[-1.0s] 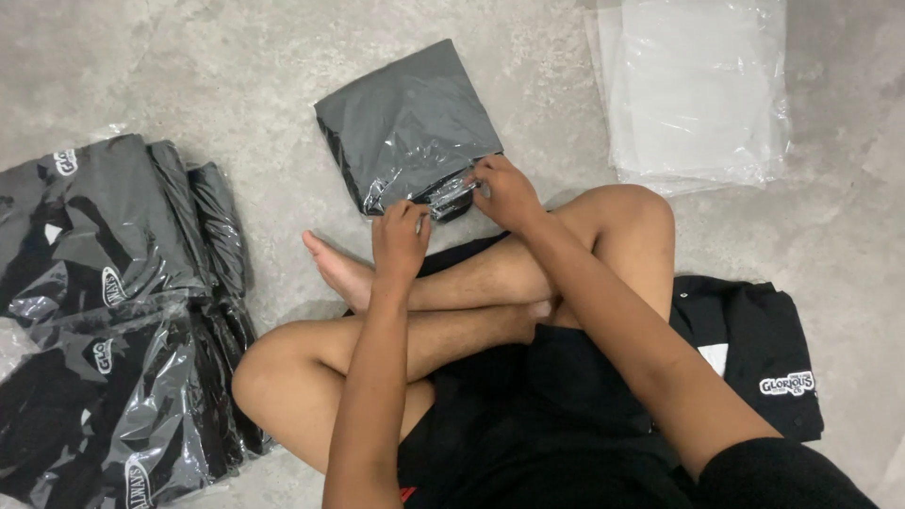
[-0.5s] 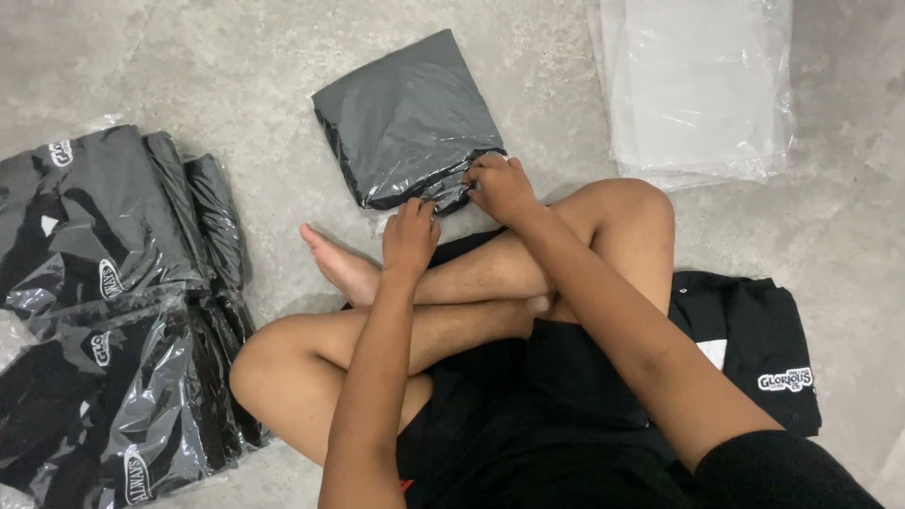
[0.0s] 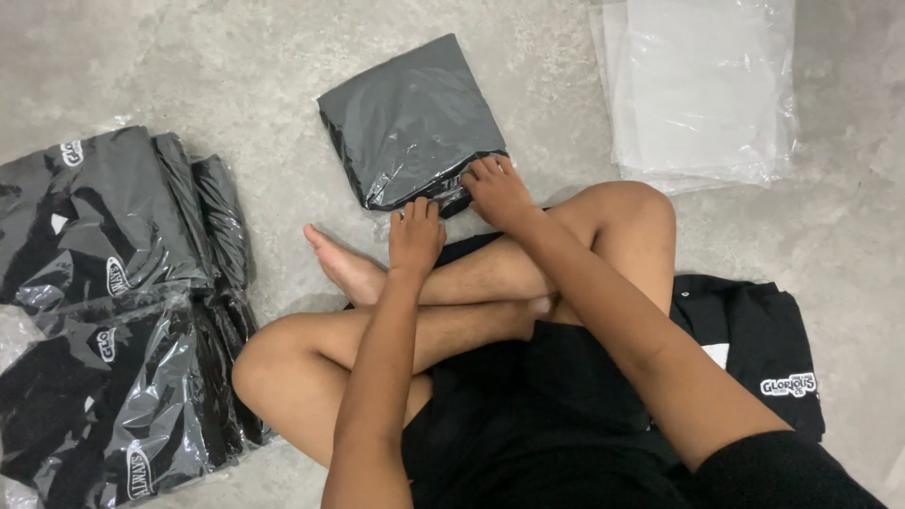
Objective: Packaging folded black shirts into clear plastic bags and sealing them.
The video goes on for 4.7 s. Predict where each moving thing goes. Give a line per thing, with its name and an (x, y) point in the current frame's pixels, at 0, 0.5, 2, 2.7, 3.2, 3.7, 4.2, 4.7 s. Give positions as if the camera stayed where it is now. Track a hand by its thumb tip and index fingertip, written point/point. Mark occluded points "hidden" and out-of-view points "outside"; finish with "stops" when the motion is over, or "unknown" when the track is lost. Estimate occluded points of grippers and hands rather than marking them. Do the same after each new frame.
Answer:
folded black shirt in clear plastic bag: (412, 126) (409, 124) (408, 127) (423, 162) (441, 137) (420, 125) (422, 171) (427, 177)
left hand: (442, 227)/(433, 209) (439, 211)/(429, 200) (428, 168)/(430, 183) (347, 170)/(350, 186) (318, 178)/(304, 177) (393, 184)/(356, 165) (382, 186)/(341, 171) (377, 144)/(357, 117)
right hand: (473, 203)/(468, 182) (463, 194)/(465, 185) (507, 144)/(523, 132) (487, 141)/(506, 151) (497, 135)/(507, 135) (476, 153)/(474, 134) (458, 176)/(469, 157) (443, 127)/(440, 93)

